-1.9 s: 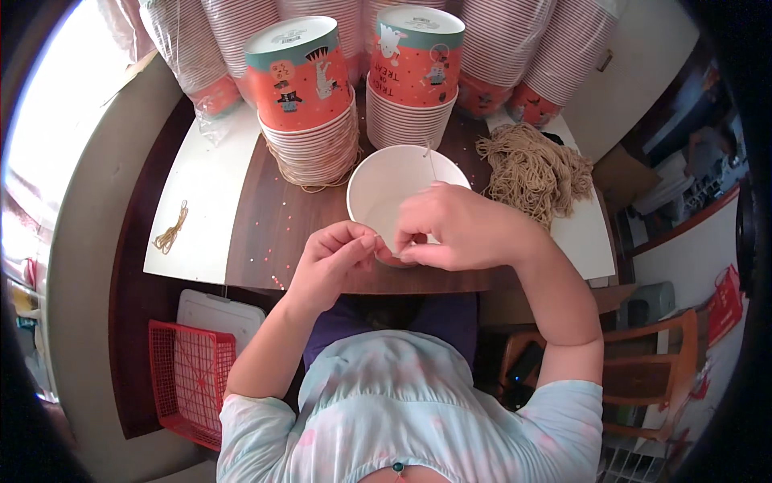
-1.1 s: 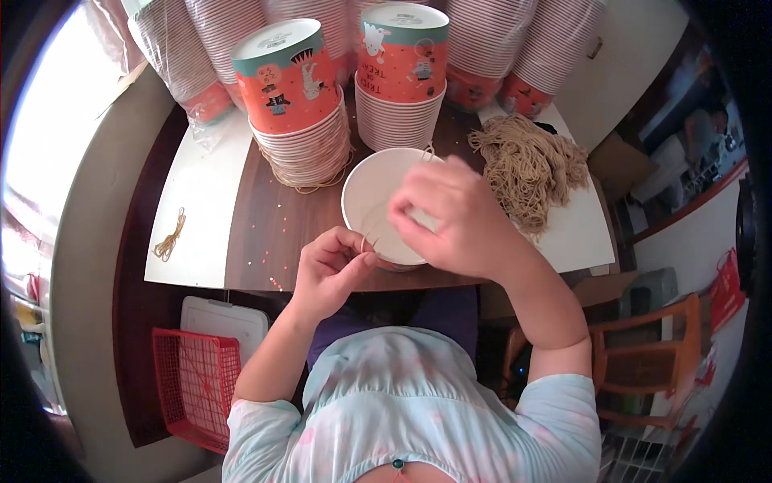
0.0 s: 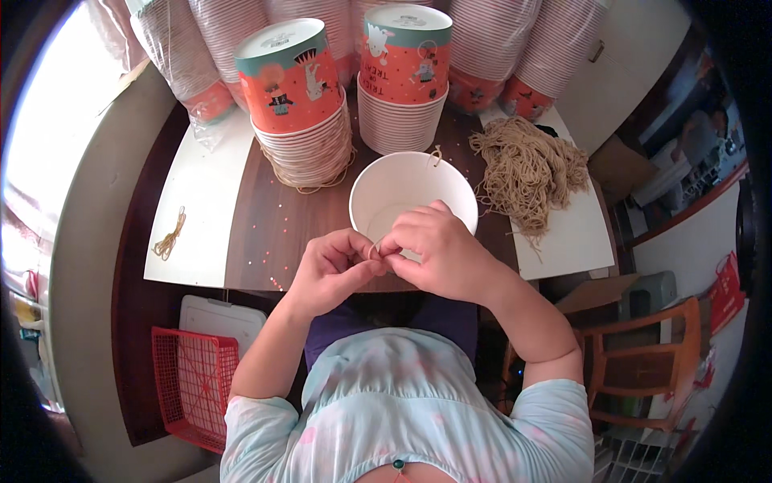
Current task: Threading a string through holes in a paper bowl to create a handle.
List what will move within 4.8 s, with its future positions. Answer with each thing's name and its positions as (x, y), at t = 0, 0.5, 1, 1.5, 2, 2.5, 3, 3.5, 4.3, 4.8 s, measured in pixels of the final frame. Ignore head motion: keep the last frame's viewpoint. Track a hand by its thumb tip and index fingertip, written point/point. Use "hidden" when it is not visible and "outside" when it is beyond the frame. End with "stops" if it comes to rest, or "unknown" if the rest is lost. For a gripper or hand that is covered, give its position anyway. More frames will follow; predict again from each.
orange and teal paper bowl with white inside: (413, 205) (403, 216) (356, 207) (337, 206) (345, 203) (364, 199) stops
tan twine string: (376, 248) (378, 269) (351, 255) (343, 258) (334, 257) (357, 250) (361, 245) (356, 232) (359, 230) (358, 224)
left hand: (375, 263)/(374, 258) (371, 279)/(366, 276) (357, 271)/(350, 270) (349, 270)/(342, 272) (342, 270)/(334, 272) (352, 274)/(346, 268) (354, 271)/(354, 264) (357, 269)/(354, 260) stops
right hand: (395, 261)/(389, 253) (396, 288)/(397, 284) (375, 272)/(372, 263) (365, 271)/(364, 264) (363, 268)/(350, 264) (371, 261)/(357, 261) (373, 257)/(364, 257) (375, 255)/(364, 257) stops

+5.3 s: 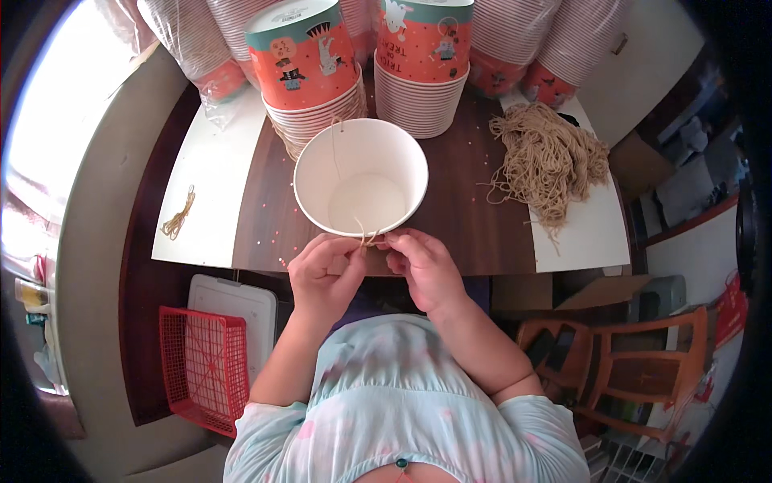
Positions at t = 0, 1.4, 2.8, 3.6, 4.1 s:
orange and teal paper bowl with white inside: (361, 180) (379, 172) (415, 202) (295, 27) (303, 43)
tan twine string: (359, 226) (365, 223) (403, 272) hidden hidden
left hand: (358, 251)/(356, 245) (361, 246)/(361, 244) (282, 212)/(309, 201) (291, 55)/(243, 26) (331, 90)/(248, 57)
right hand: (393, 231)/(382, 238) (390, 242)/(389, 228) (450, 159)/(448, 145) (314, 38)/outside (428, 34)/(439, 2)

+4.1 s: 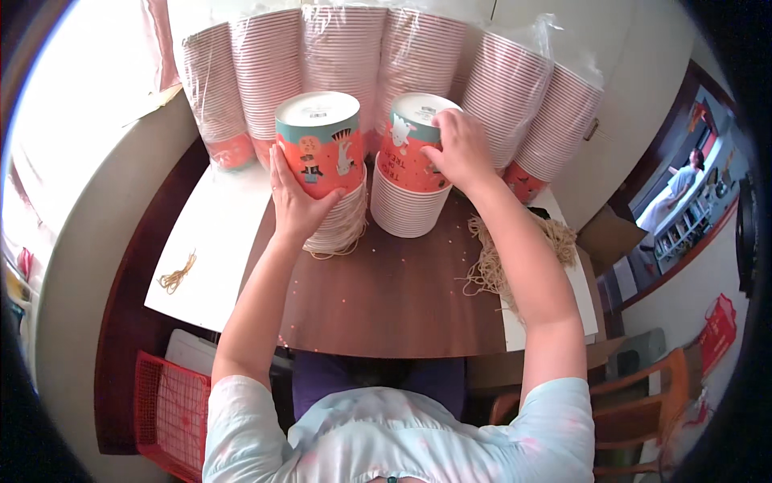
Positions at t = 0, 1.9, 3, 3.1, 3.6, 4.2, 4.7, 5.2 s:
orange and teal paper bowl with white inside: (321, 145) (329, 168) stops
orange and teal paper bowl with white inside: (421, 142) (396, 302) (404, 313) (404, 319) (410, 323) (406, 308) (415, 329) (408, 334)
left hand: (338, 189)/(270, 145) (359, 258)/(366, 245) (347, 287)/(361, 268) (349, 283)/(363, 265) (349, 284)/(366, 272) (348, 293)/(359, 275) (356, 306)/(362, 301) (364, 314)/(377, 278)
right hand: (424, 147)/(437, 119) (460, 292)/(458, 270) (460, 286)/(447, 275) (464, 286)/(448, 278) (471, 294)/(450, 277) (461, 303)/(462, 273) (474, 296)/(459, 290) (464, 306)/(462, 280)

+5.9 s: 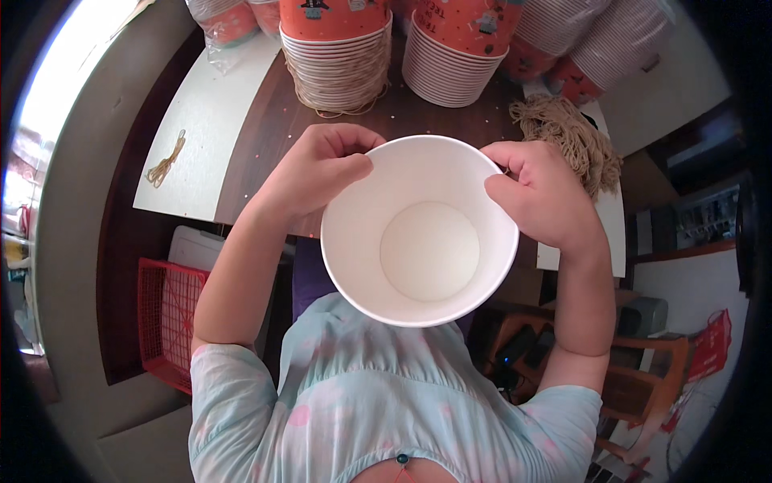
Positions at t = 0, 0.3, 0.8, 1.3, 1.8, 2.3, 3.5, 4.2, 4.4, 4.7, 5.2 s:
orange and teal paper bowl with white inside: (420, 231) (421, 244) (415, 243) (409, 240) (416, 212) (396, 176) (401, 171) stops
tan twine string: hidden hidden hidden hidden hidden (495, 170) (522, 125) (489, 160) (471, 156) (432, 170) (398, 143)
left hand: (369, 163)/(386, 155) (374, 172)/(386, 171) (394, 170)/(374, 169) (371, 169)/(370, 166) (361, 156)/(364, 148) (339, 142)/(338, 134) (481, 133)/(486, 118) (392, 188)/(390, 204) (382, 179)/(379, 196) (412, 166)/(407, 183) (388, 142)/(382, 149)
right hand: (492, 184)/(474, 176) (496, 188)/(475, 182) (484, 191)/(468, 185) (480, 189)/(461, 184) (460, 153)/(445, 151) (500, 177)/(513, 184) (563, 82)/(554, 94) (575, 88)/(570, 98) (556, 91)/(557, 105) (454, 158)/(448, 90) (411, 144)/(418, 136)

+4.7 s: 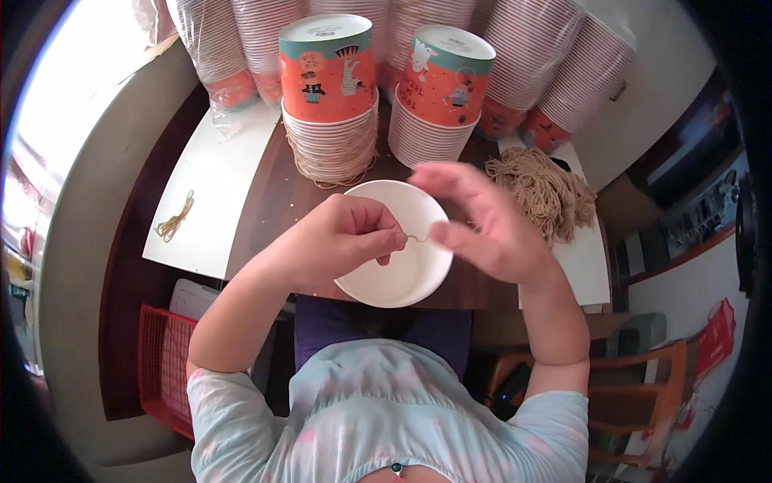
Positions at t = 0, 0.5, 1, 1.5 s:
tan twine string: (415, 238) (387, 220) (386, 211) (441, 210)
left hand: (400, 237)/(396, 249) (380, 219)/(376, 224) (334, 203)/(344, 199) (334, 202)/(345, 205)
right hand: (432, 227)/(426, 171) (397, 221)/(403, 214) (373, 214)/(375, 215) (361, 209)/(365, 210)

